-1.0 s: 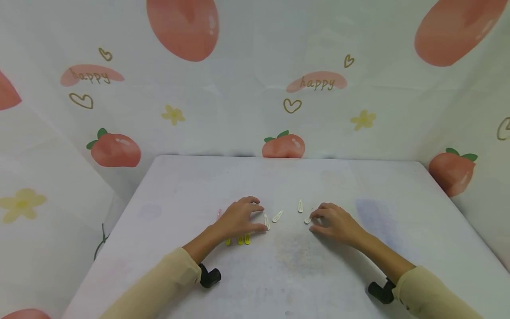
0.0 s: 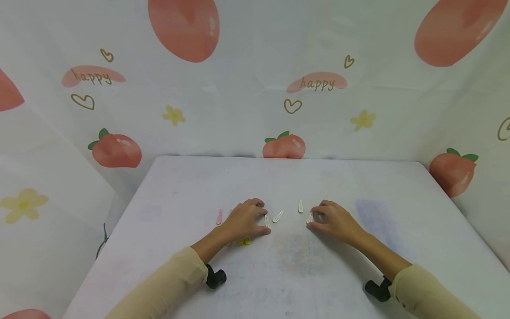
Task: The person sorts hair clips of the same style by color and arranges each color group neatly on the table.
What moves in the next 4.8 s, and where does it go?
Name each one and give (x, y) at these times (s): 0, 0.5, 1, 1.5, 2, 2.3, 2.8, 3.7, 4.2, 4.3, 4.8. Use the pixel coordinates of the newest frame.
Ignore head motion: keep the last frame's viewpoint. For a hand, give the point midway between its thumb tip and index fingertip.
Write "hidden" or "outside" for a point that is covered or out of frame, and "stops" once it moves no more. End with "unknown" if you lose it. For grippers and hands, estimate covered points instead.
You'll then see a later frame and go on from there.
white snap hair clip: (267, 222) (259, 221) (246, 231) (254, 235) stops
white snap hair clip: (310, 219) (310, 218) (310, 218) (310, 219) (310, 218) (308, 219) (279, 232) (265, 234) stops
left hand: (267, 224) (259, 225) (245, 234) (253, 238) stops
right hand: (309, 221) (308, 221) (308, 221) (308, 221) (308, 221) (305, 221) (276, 235) (270, 226) (276, 223) stops

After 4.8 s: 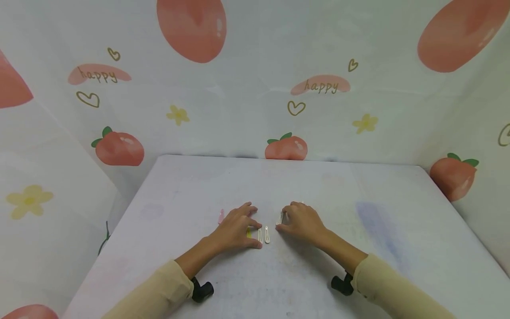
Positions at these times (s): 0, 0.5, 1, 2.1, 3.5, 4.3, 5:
white snap hair clip: (260, 236) (260, 235) (260, 236) (260, 235) (260, 236) (259, 221) (259, 223)
white snap hair clip: (282, 219) (278, 231) stops
white snap hair clip: (303, 207) (303, 207) (303, 207) (303, 208) (285, 233) stops
left hand: (259, 240) (259, 240) (259, 239) (259, 240) (260, 240) (255, 221) (257, 226)
right hand: (277, 224) (275, 236) (275, 234) (299, 210) (281, 236) (318, 199) (316, 207)

